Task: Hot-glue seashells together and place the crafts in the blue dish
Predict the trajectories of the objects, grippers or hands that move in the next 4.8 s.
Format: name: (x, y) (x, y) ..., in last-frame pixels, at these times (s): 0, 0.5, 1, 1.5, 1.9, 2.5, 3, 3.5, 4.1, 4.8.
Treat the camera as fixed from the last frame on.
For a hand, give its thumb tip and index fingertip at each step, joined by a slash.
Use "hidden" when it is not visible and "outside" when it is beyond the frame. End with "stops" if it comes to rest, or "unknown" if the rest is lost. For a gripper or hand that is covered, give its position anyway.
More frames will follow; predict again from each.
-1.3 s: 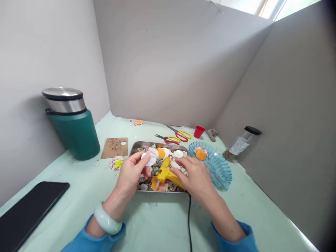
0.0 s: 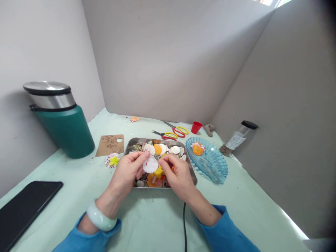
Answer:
left hand: (150, 153)/(149, 160) (150, 153)/(152, 151) (152, 158)/(151, 155) (155, 158)/(153, 153) (158, 159)/(157, 162) (157, 161)/(155, 169) (157, 162)/(153, 171) (155, 158)/(155, 163) (157, 159)/(156, 159) (157, 159)/(155, 157)
right hand: (160, 162)/(161, 168) (160, 164)/(164, 173) (161, 163)/(164, 173) (159, 164)/(164, 174) (161, 161)/(164, 169) (164, 162)/(168, 175) (164, 162)/(171, 176) (159, 164)/(163, 168) (163, 162)/(163, 168) (163, 162)/(166, 173)

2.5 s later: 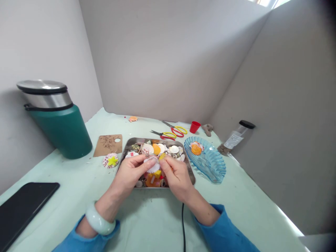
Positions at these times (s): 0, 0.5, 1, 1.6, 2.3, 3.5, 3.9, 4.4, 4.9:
left hand: (156, 161)/(153, 169) (156, 162)/(151, 171) (154, 157)/(153, 163) (156, 159)/(155, 159) (156, 159)/(153, 157) (155, 160)/(155, 154) (155, 159)/(152, 163) (157, 161)/(155, 165) (158, 162)/(155, 162)
right hand: (162, 161)/(167, 175) (162, 162)/(169, 175) (157, 164)/(161, 168) (162, 162)/(161, 168) (162, 162)/(164, 173) (160, 163)/(163, 173) (161, 162)/(162, 164) (163, 161)/(165, 168) (164, 160)/(165, 168)

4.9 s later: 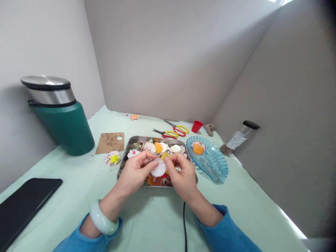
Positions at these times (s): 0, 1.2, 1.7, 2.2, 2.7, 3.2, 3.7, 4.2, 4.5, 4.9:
white scallop shell with purple speckles: (159, 167) (160, 157) (160, 160) (161, 156) (161, 159) (158, 163) (164, 155) (165, 155) (165, 155) (160, 159)
left hand: (161, 161)/(158, 161) (157, 156)/(152, 151) (153, 154)/(153, 156) (156, 153)/(158, 165) (160, 159)/(159, 163) (155, 156)/(152, 165) (150, 151)/(152, 153) (150, 152)/(149, 155) (145, 147)/(144, 160) (158, 156)/(158, 155)
right hand: (167, 159)/(168, 167) (168, 160)/(167, 165) (163, 162)/(165, 167) (169, 160)/(163, 155) (168, 158)/(166, 148) (163, 162)/(160, 159) (168, 156)/(168, 156) (168, 155)/(170, 155) (168, 155)/(169, 155) (163, 159)/(164, 160)

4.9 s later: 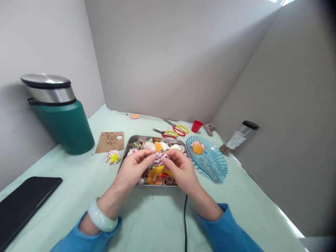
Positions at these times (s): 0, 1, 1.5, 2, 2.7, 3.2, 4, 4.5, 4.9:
white scallop shell with purple speckles: (160, 158) (158, 161) (160, 163) (158, 164) (159, 159) (160, 157) (157, 158) (159, 162) (157, 166)
left hand: (158, 155)/(158, 155) (157, 155)/(156, 160) (163, 161)/(159, 163) (159, 160)/(157, 162) (158, 156)/(156, 161) (159, 158)/(157, 161) (157, 154)/(161, 158) (158, 157)/(161, 158) (160, 159)/(161, 162)
right hand: (163, 158)/(164, 159) (162, 160)/(165, 163) (165, 156)/(165, 159) (163, 160)/(162, 163) (161, 161)/(165, 164) (161, 162)/(164, 162) (162, 164)/(156, 155) (167, 160)/(163, 152) (165, 162)/(161, 160)

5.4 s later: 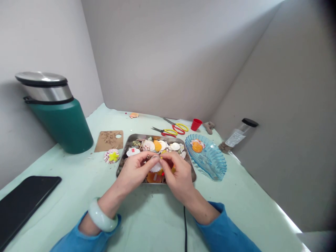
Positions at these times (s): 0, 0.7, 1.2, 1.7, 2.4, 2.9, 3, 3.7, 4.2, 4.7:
white scallop shell with purple speckles: (156, 165) (155, 164) (153, 165) (155, 162) (150, 159) (163, 155) (161, 155) (160, 157) stops
left hand: (160, 158)/(160, 159) (156, 154)/(156, 160) (158, 155)/(155, 161) (158, 156)/(155, 156) (153, 150)/(151, 152) (156, 155)/(155, 158) (156, 154)/(154, 158) (156, 154)/(157, 158) (159, 158)/(158, 158) (159, 158)/(158, 161)
right hand: (164, 161)/(159, 161) (163, 161)/(160, 161) (161, 163)/(159, 164) (163, 160)/(162, 158) (150, 172)/(154, 156) (162, 161)/(162, 159) (164, 159)/(165, 149) (163, 160)/(162, 155) (163, 158)/(164, 151) (161, 160)/(159, 153)

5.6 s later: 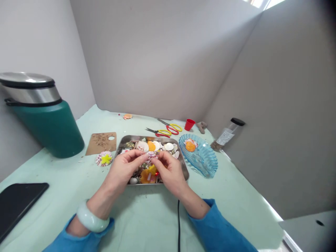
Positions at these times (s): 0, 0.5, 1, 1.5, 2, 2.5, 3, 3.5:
white scallop shell with purple speckles: (152, 155) (199, 144) (192, 147) (191, 147) (191, 147) (191, 147) (191, 147) hidden
left hand: (150, 156)/(150, 157) (151, 154)/(149, 152) (154, 156)/(151, 155) (139, 145)/(139, 148) (117, 140)/(119, 153) (130, 144)/(128, 147) (119, 139)/(123, 143) (122, 141)/(125, 146)
right hand: (154, 160)/(157, 166) (199, 143)/(199, 144) (191, 149)/(195, 148) (196, 145)/(198, 146) (152, 145)/(150, 147) (159, 134)/(157, 135) (150, 147)/(147, 149) (143, 146)/(140, 147)

